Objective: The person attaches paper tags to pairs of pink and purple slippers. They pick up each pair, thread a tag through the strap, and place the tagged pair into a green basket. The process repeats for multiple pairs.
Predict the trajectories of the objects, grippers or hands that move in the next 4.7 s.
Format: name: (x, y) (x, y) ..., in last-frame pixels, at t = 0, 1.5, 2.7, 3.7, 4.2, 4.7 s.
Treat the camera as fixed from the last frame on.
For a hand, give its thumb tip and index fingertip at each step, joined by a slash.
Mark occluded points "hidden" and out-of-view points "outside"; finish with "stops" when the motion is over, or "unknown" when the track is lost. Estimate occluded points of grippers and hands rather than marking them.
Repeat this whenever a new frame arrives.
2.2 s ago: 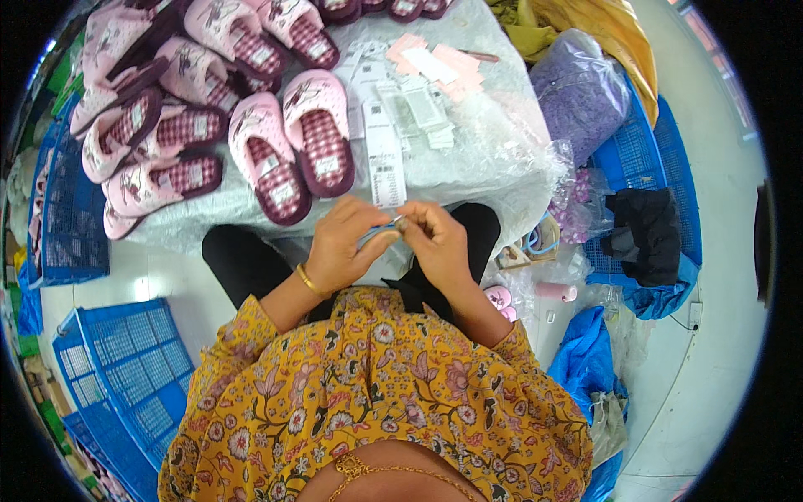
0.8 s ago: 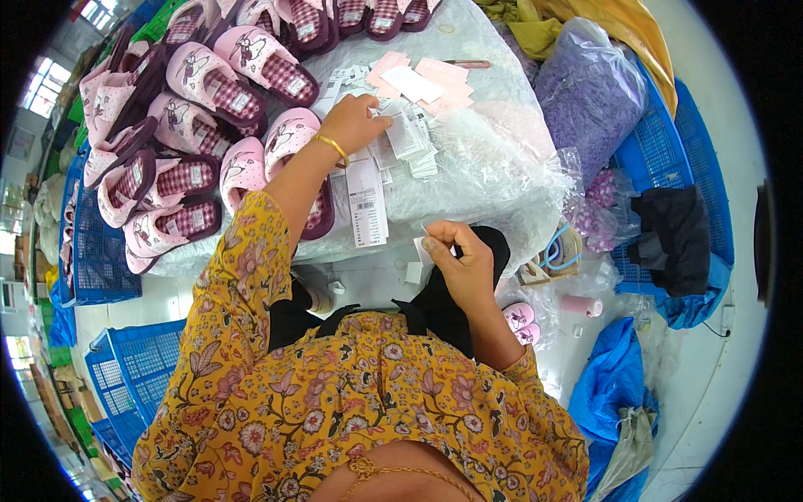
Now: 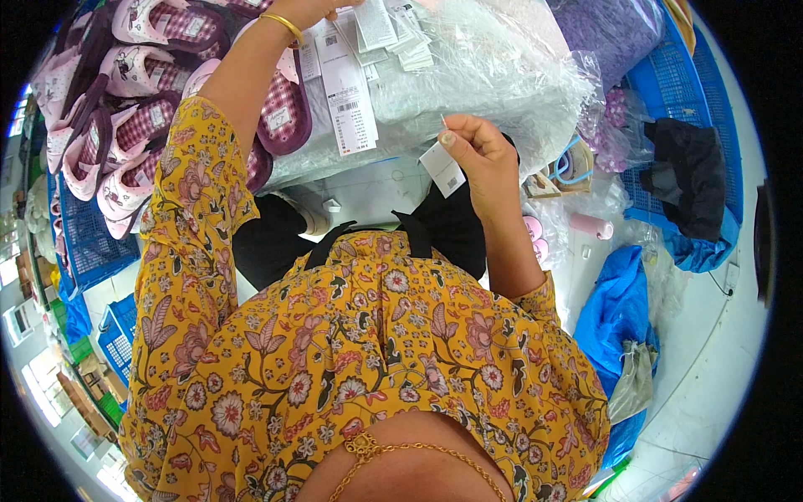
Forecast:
bunch of paper tags on a string: (443, 167) (389, 116) (416, 142) (430, 162) (422, 162) (396, 146)
left hand: outside/(343, 3) (368, 74)/(364, 69) (400, 108)/(397, 107) outside outside outside/(314, 5)
right hand: (443, 136)/(444, 125) (392, 89)/(404, 56) (416, 126)/(432, 97) (455, 125)/(453, 124) (443, 129)/(442, 128) (426, 128)/(427, 127)

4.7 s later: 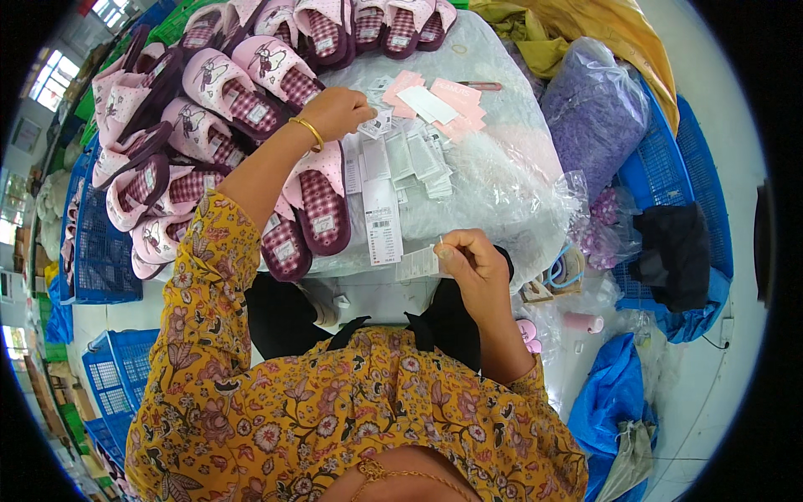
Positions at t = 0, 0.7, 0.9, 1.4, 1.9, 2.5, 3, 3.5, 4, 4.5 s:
bunch of paper tags on a string: (418, 262) (411, 257) (409, 262) (397, 270) (388, 296) (327, 304) (337, 290) (333, 282) (331, 261) (323, 244)
left hand: (374, 113)/(359, 121) (405, 203)/(409, 196) (405, 210)/(408, 200) (404, 240)/(406, 231) (375, 282)/(369, 276) (282, 221)/(285, 213) (309, 186)/(312, 184) (307, 190)/(313, 189) (309, 191)/(314, 189) (296, 188)/(302, 175)
right hand: (443, 250)/(443, 248) (421, 221)/(436, 191) (425, 224)/(437, 195) (420, 236)/(424, 223) (401, 284)/(407, 270) (327, 264)/(327, 260) (328, 208)/(337, 192) (329, 208)/(338, 191) (325, 202)/(334, 188) (314, 194)/(322, 182)

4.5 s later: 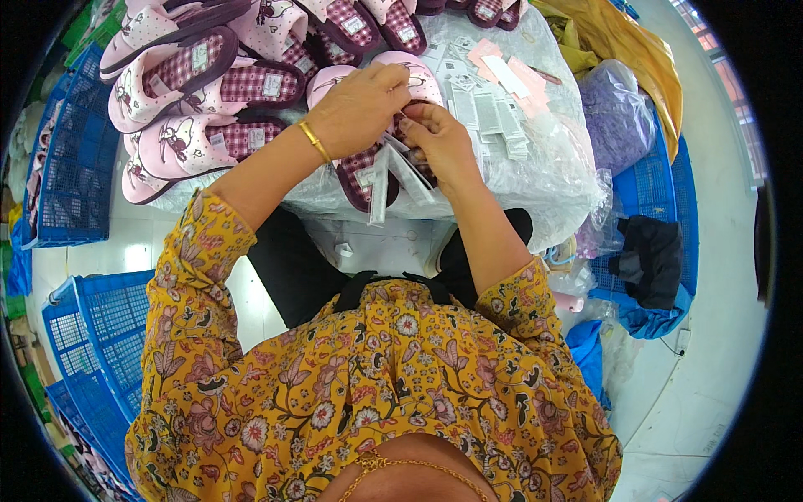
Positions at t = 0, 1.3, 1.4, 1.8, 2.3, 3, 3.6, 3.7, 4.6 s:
bunch of paper tags on a string: (395, 179) (388, 179) (368, 185) (370, 193) (368, 192) (368, 191) (373, 187) (369, 188) (387, 189)
left hand: (385, 113)/(399, 102) (371, 125)/(375, 119) (371, 124)/(375, 120) (372, 138)/(377, 120) (367, 130)/(378, 121) (367, 132)/(378, 121) (362, 118)/(372, 111) (363, 114)/(367, 106) (362, 107)/(362, 101)
right hand: (401, 124)/(405, 115) (393, 136)/(394, 127) (386, 153)/(383, 147) (387, 146)/(387, 130) (390, 140)/(393, 124) (390, 135)/(390, 121) (393, 149)/(400, 132) (399, 173)/(405, 147) (422, 212)/(415, 192)

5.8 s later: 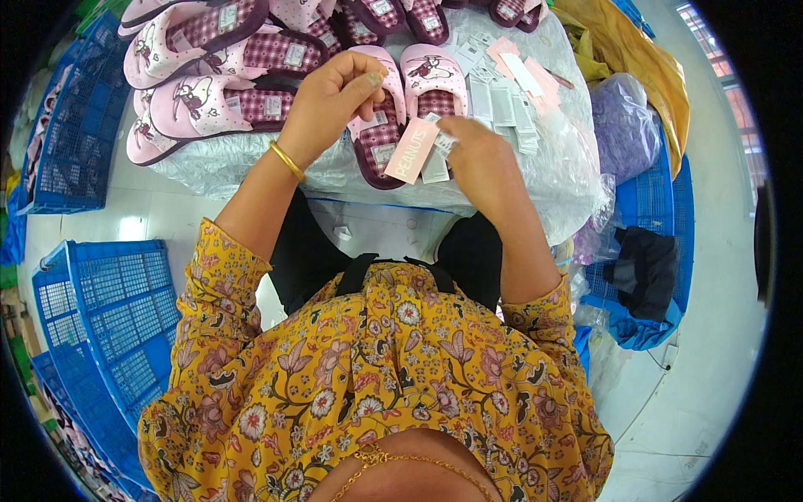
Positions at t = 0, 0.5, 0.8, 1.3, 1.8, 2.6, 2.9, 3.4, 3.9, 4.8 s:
bunch of paper tags on a string: (420, 151) (416, 153) (413, 150) (412, 155) (412, 158) (430, 141) (428, 140) (431, 142) (440, 149) (426, 148)
left hand: (374, 74)/(385, 76) (381, 117)/(391, 113) (402, 120)/(410, 113) (413, 122)/(416, 110) (413, 130)/(417, 121) (408, 170)/(412, 140) (396, 140)/(399, 128) (401, 146)/(406, 128) (410, 131)/(413, 121) (411, 134)/(410, 121)
right hand: (457, 143)/(446, 124) (434, 132)/(435, 125) (432, 129)/(433, 121) (431, 131)/(430, 122) (427, 136)/(426, 127) (447, 144)/(454, 115) (445, 141)/(456, 113) (440, 135)/(443, 115) (461, 159)/(471, 136) (435, 187)/(445, 154)

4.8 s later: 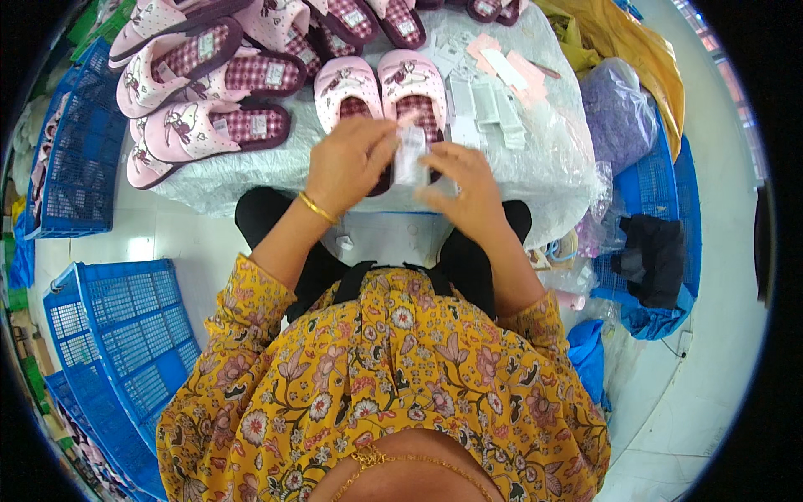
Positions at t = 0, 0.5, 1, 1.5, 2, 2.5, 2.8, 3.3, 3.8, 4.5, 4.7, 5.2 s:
bunch of paper tags on a string: (409, 153) (381, 153) (478, 97) hidden hidden hidden hidden hidden hidden hidden hidden hidden
pair of pink and purple slippers: (380, 110) (381, 113) (435, 70) outside hidden hidden hidden hidden hidden hidden hidden hidden
pair of pink and purple slippers: (373, 18) (373, 18) (373, 18) (373, 18) outside (371, 97) (365, 109) (382, 103) stops
pink and white paper tag: (503, 69) (503, 69) (503, 69) (503, 69) (503, 69) (503, 69) (503, 69) (503, 69) (503, 69) (518, 55) (537, 69) (550, 112)
left hand: (392, 140)/(391, 127) (335, 132)/(333, 126) (323, 143)/(322, 136) (323, 146)/(322, 136) (328, 143)/(326, 135) (335, 129)/(316, 104) (313, 119)/(308, 107) (297, 130)/(292, 117) (292, 133)/(284, 121) (414, 89)/(408, 63) (471, 82)/(469, 58) (518, 101)/(512, 98)
right hand: (422, 191)/(429, 157) (375, 116)/(391, 83) (477, 59)/(477, 40) outside outside (384, 94)/(397, 60) (380, 110)/(389, 83) (478, 52)/(495, 34) (491, 42)/(497, 42) (522, 44)/(523, 52) (518, 55)/(517, 60) (519, 174)/(526, 163)

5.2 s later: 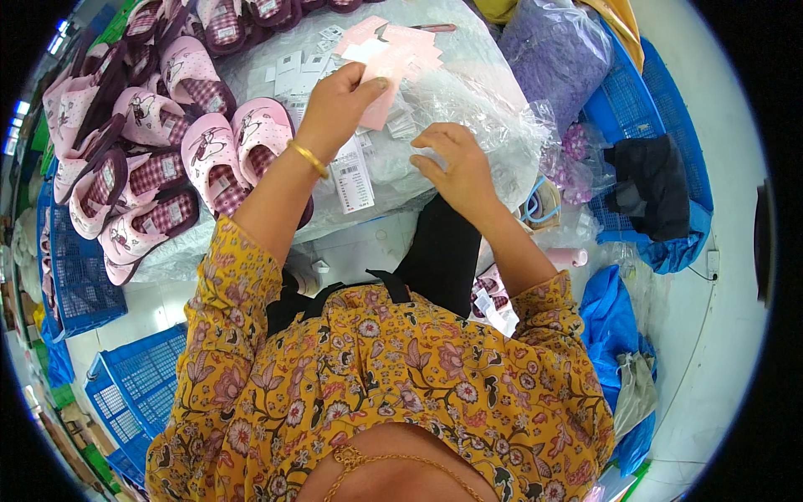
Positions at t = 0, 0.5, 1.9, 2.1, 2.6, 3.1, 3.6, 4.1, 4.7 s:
pink and white paper tag: (380, 90) (458, 73) (486, 81) (481, 82) (482, 88) (473, 94) (492, 93) (476, 140) (448, 146)
thin tag string: hidden hidden hidden hidden (474, 214) (487, 349) (496, 191) (455, 199) (440, 224)
left hand: (381, 84)/(381, 82) (444, 71)/(426, 78) (469, 75)/(472, 79) (468, 76)/(470, 77) (466, 80)/(467, 82) (457, 83)/(453, 83) (464, 83)/(458, 87) (442, 116)/(451, 118) (419, 112)/(439, 106)
right hand: (417, 161)/(420, 146) (472, 143)/(492, 106) (430, 174)/(434, 168) (420, 211)/(428, 204) (467, 271)/(467, 264) (479, 363)/(478, 357) (496, 189)/(493, 176) (469, 148)/(482, 126) (441, 171)/(441, 157)

